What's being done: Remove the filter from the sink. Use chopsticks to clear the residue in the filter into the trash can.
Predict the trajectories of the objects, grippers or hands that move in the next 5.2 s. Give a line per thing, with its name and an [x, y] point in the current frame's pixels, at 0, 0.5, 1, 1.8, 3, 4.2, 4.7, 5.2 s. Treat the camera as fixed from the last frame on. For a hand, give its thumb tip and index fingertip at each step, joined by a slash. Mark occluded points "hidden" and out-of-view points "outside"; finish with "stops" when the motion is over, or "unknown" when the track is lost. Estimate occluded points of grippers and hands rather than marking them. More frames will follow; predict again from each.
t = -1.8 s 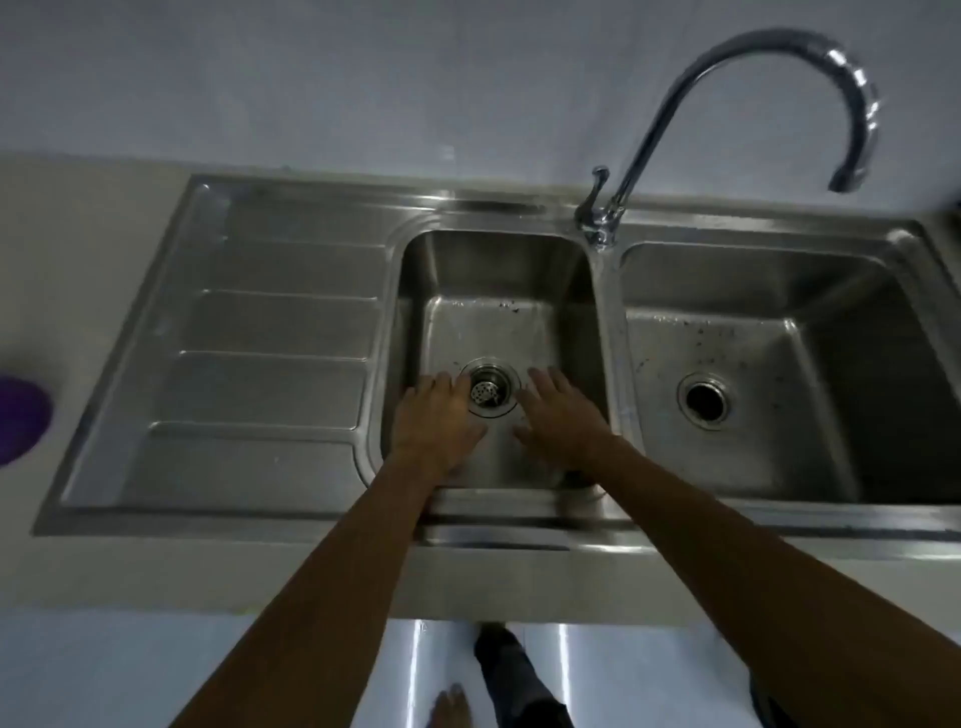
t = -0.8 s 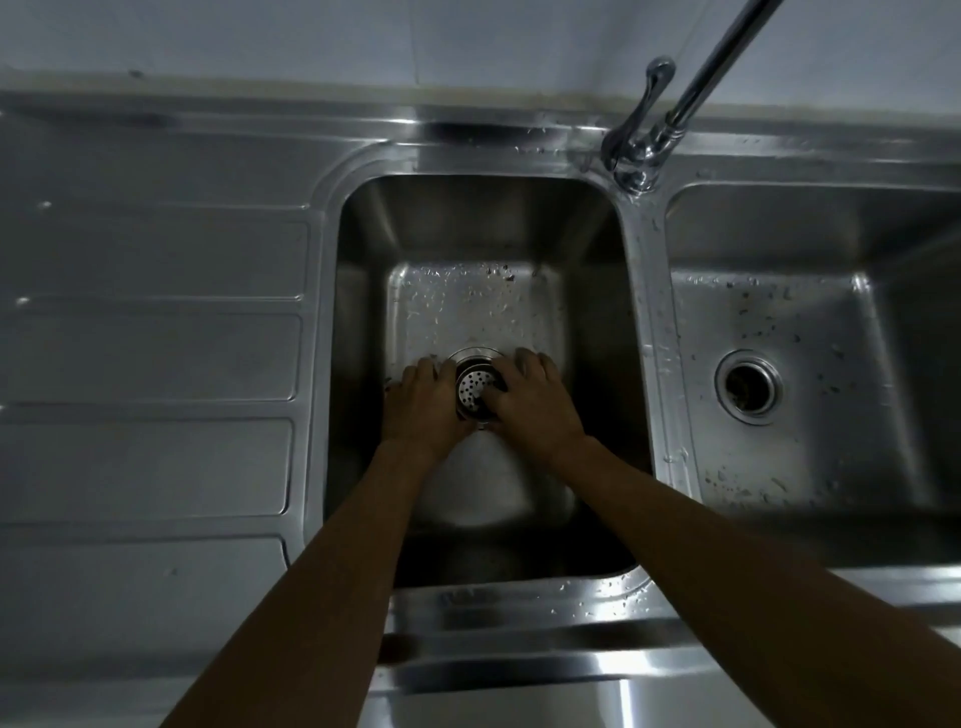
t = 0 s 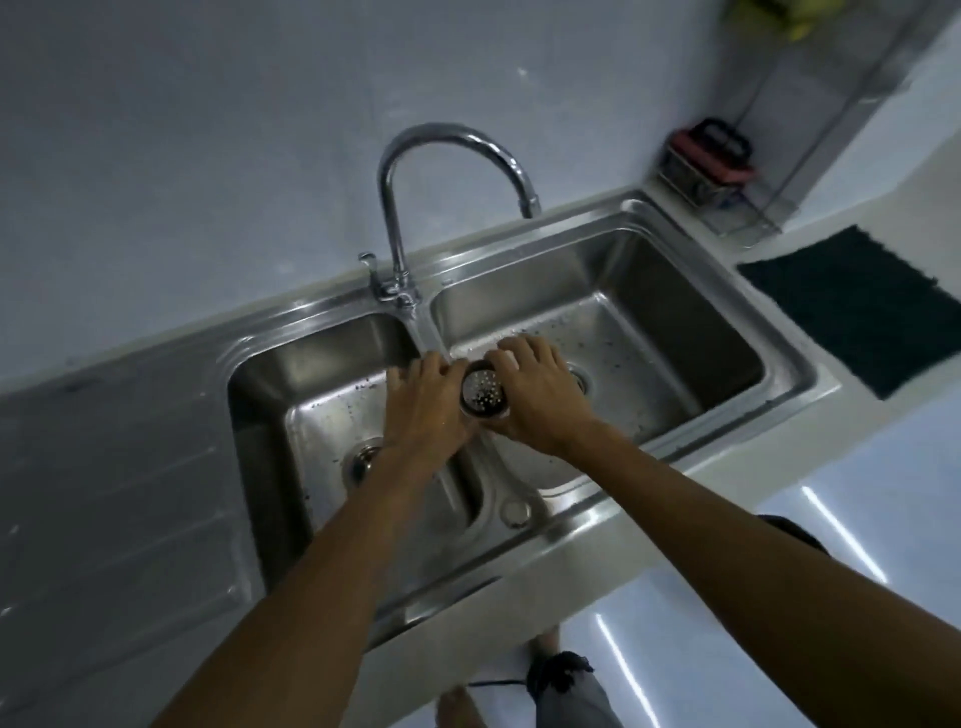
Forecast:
perforated metal sink filter cup: [482, 389] [552, 410] [538, 425] hidden [541, 423] stops
perforated metal sink filter cup: [577, 381] [577, 381] [577, 381] [569, 386] [593, 416] hidden [601, 412] [601, 412]
thin red chopstick: hidden hidden hidden [764, 216] [764, 216] [779, 207] [732, 273] [625, 370]
left hand: [492, 415]/[468, 363] [551, 415]/[535, 393] [551, 442]/[517, 406] [583, 404]/[557, 364] [607, 435]/[580, 386] [746, 289]/[731, 234] [644, 359]/[618, 303] [558, 447]/[541, 389]
right hand: [477, 419]/[490, 355] [558, 427]/[555, 382] [550, 436]/[542, 395] [582, 393]/[578, 384] [608, 432]/[594, 389] [795, 227]/[782, 213] [740, 272]/[727, 266] [636, 356]/[630, 362]

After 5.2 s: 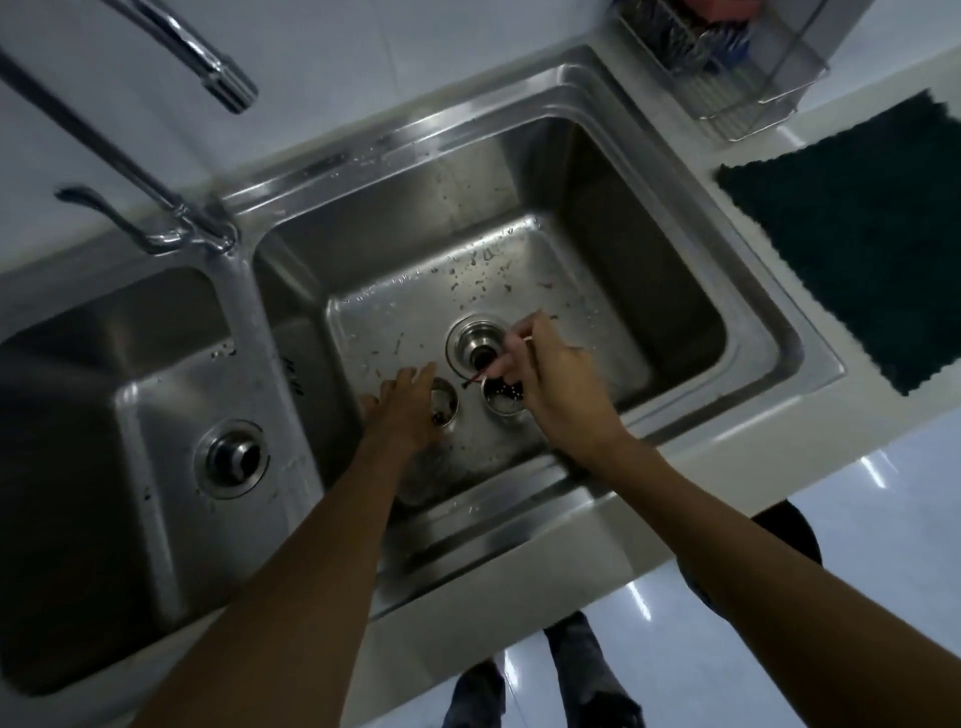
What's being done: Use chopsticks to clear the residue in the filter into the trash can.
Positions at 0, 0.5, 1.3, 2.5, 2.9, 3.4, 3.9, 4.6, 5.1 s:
perforated metal sink filter cup: [438, 401] [454, 341] outside [784, 572] [782, 569] [775, 572] [789, 568] [764, 575] [883, 577]
thin red chopstick: [503, 356] [553, 301] outside [819, 613] [810, 606] [814, 615] [823, 604] [803, 605] outside
left hand: [446, 439]/[432, 359] [475, 376]/[439, 302] outside [785, 602]/[794, 555] [787, 598]/[788, 541] [776, 594]/[777, 551] [788, 596]/[797, 555] [767, 604]/[765, 558] [891, 613]/[883, 546]
right hand: [512, 337]/[509, 344] [575, 290]/[565, 292] outside [828, 615]/[820, 605] [821, 607]/[811, 598] [826, 618]/[817, 611] [831, 603]/[818, 595] [816, 609]/[805, 601] outside

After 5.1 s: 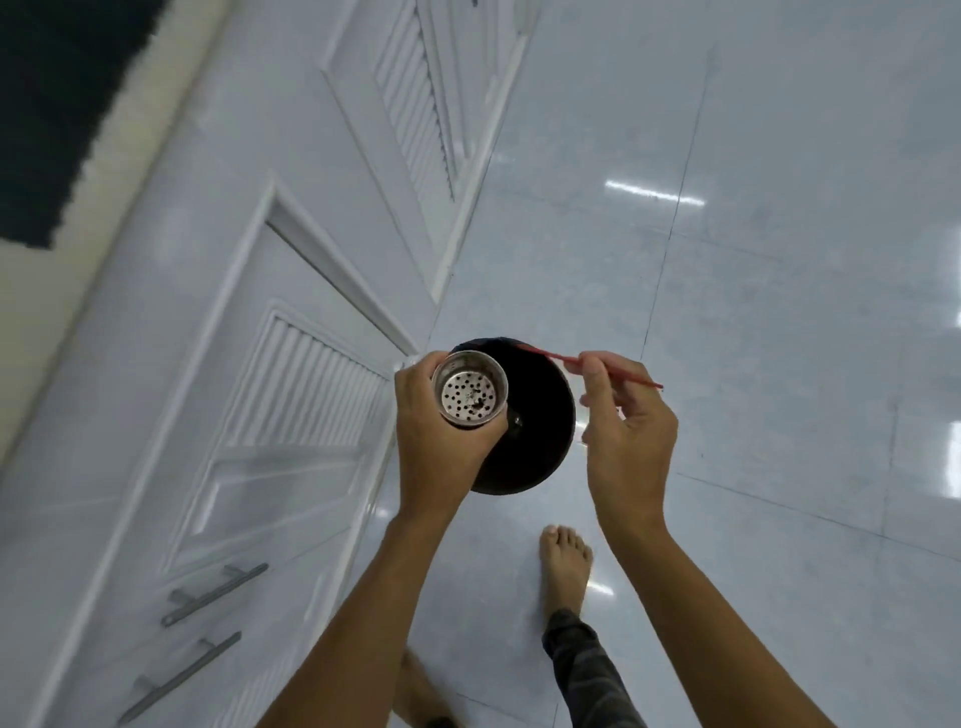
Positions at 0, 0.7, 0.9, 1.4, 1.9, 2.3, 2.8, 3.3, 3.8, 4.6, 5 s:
perforated metal sink filter cup: [470, 389] outside outside outside outside outside hidden hidden hidden hidden hidden
perforated metal sink filter cup: outside outside outside outside outside outside [470, 310] [527, 380] [511, 387] [491, 410] [501, 408]
thin red chopstick: [586, 363] hidden outside outside outside outside [531, 327] [566, 401] [546, 411] [534, 429] [546, 421]
left hand: [509, 414]/[449, 358] outside outside outside outside outside [532, 343]/[445, 271] [543, 407]/[506, 358] [517, 415]/[493, 363] [503, 438]/[481, 389] [511, 435]/[491, 389]

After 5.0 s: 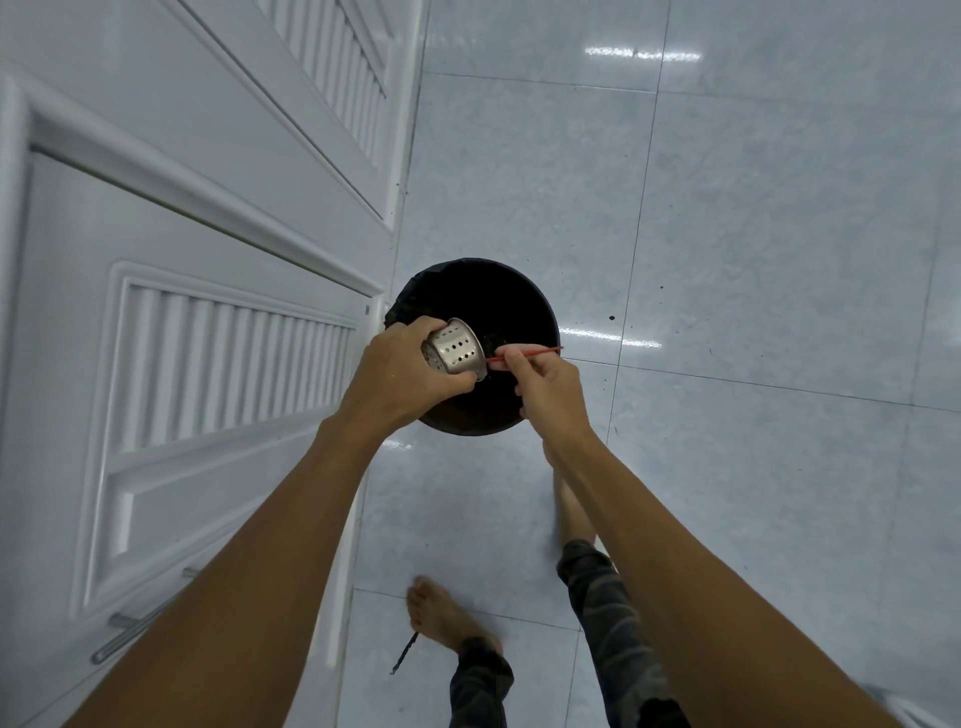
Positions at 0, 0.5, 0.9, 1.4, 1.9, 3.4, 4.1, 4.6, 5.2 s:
perforated metal sink filter cup: [456, 350] [458, 353] [464, 348] [436, 353] [283, 305] [467, 333] [415, 285] hidden outside
thin red chopstick: [517, 354] [527, 350] [519, 359] [525, 356] [495, 265] [518, 341] [566, 269] hidden hidden
left hand: [474, 378]/[446, 327] [478, 376]/[445, 333] [483, 372]/[449, 326] [467, 374]/[425, 330] [397, 325]/[303, 259] [489, 360]/[444, 303] [467, 321]/[386, 248] unknown
right hand: [514, 347]/[500, 349] [526, 345]/[510, 345] [517, 353]/[502, 358] [535, 350]/[527, 350] [518, 261]/[489, 256] [511, 334]/[497, 343] [575, 257]/[553, 259] unknown

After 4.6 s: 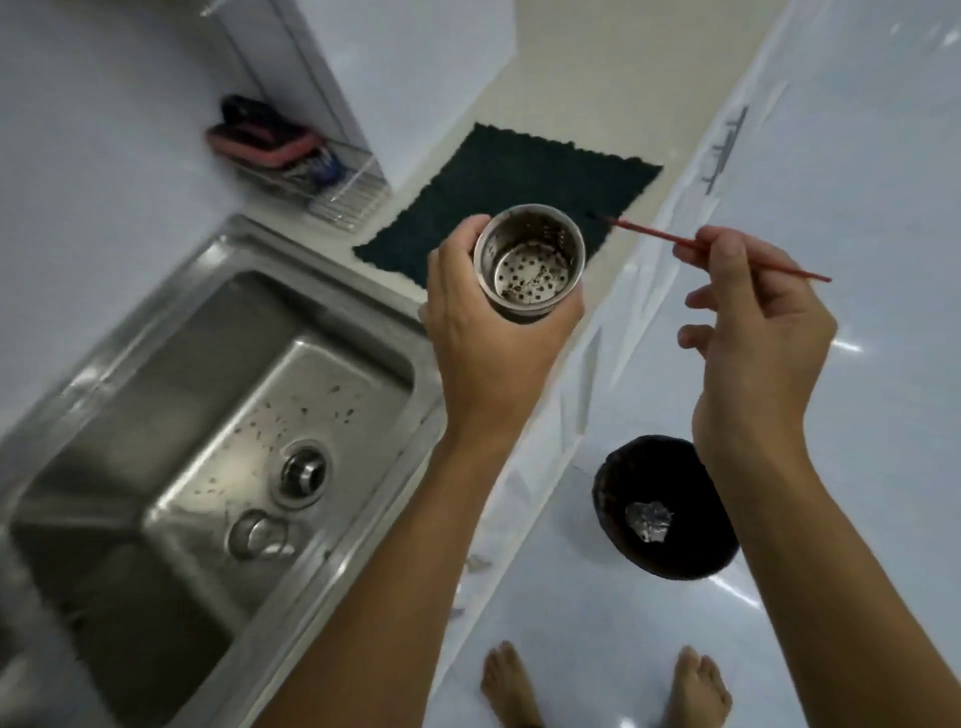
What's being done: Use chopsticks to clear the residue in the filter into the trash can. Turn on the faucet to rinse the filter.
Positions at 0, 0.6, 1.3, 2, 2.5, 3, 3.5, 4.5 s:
perforated metal sink filter cup: [529, 261] [251, 498] [301, 486] hidden hidden [288, 492] [288, 492] [281, 501]
thin red chopstick: [713, 249] [251, 428] [280, 411] [322, 154] [313, 191] [313, 191] hidden hidden
left hand: [579, 284]/[489, 224] [286, 522]/[245, 471] [337, 492]/[294, 442] [351, 222]/[294, 202] [347, 240]/[295, 216] [138, 407]/[62, 395] outside [38, 531]/[10, 513]
right hand: [734, 237]/[708, 232] [262, 419]/[255, 420] [280, 412]/[284, 400] [309, 149]/[302, 139] [288, 218]/[309, 173] [53, 322]/[68, 319] outside [248, 535]/[267, 473]

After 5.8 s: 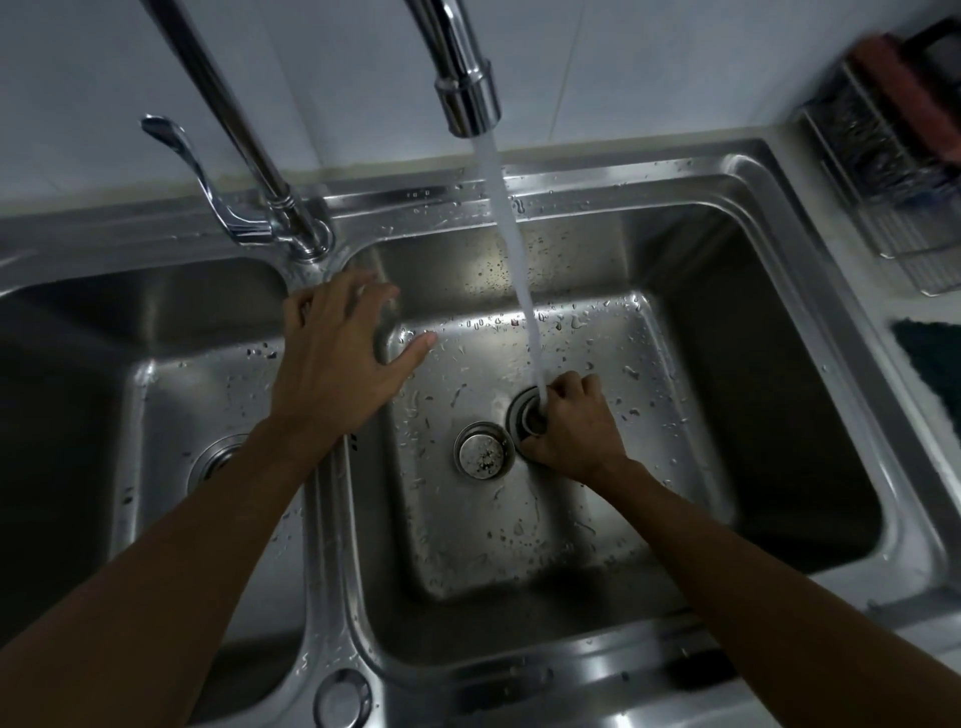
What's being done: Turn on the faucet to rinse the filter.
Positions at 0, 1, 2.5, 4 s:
perforated metal sink filter cup: [482, 452] [482, 452] [535, 419] [486, 496]
perforated metal sink filter cup: [541, 416] [543, 420] [551, 497] hidden
right hand: [523, 441]/[549, 403] [531, 450]/[548, 397] [518, 444]/[550, 394] [490, 543]/[483, 464]

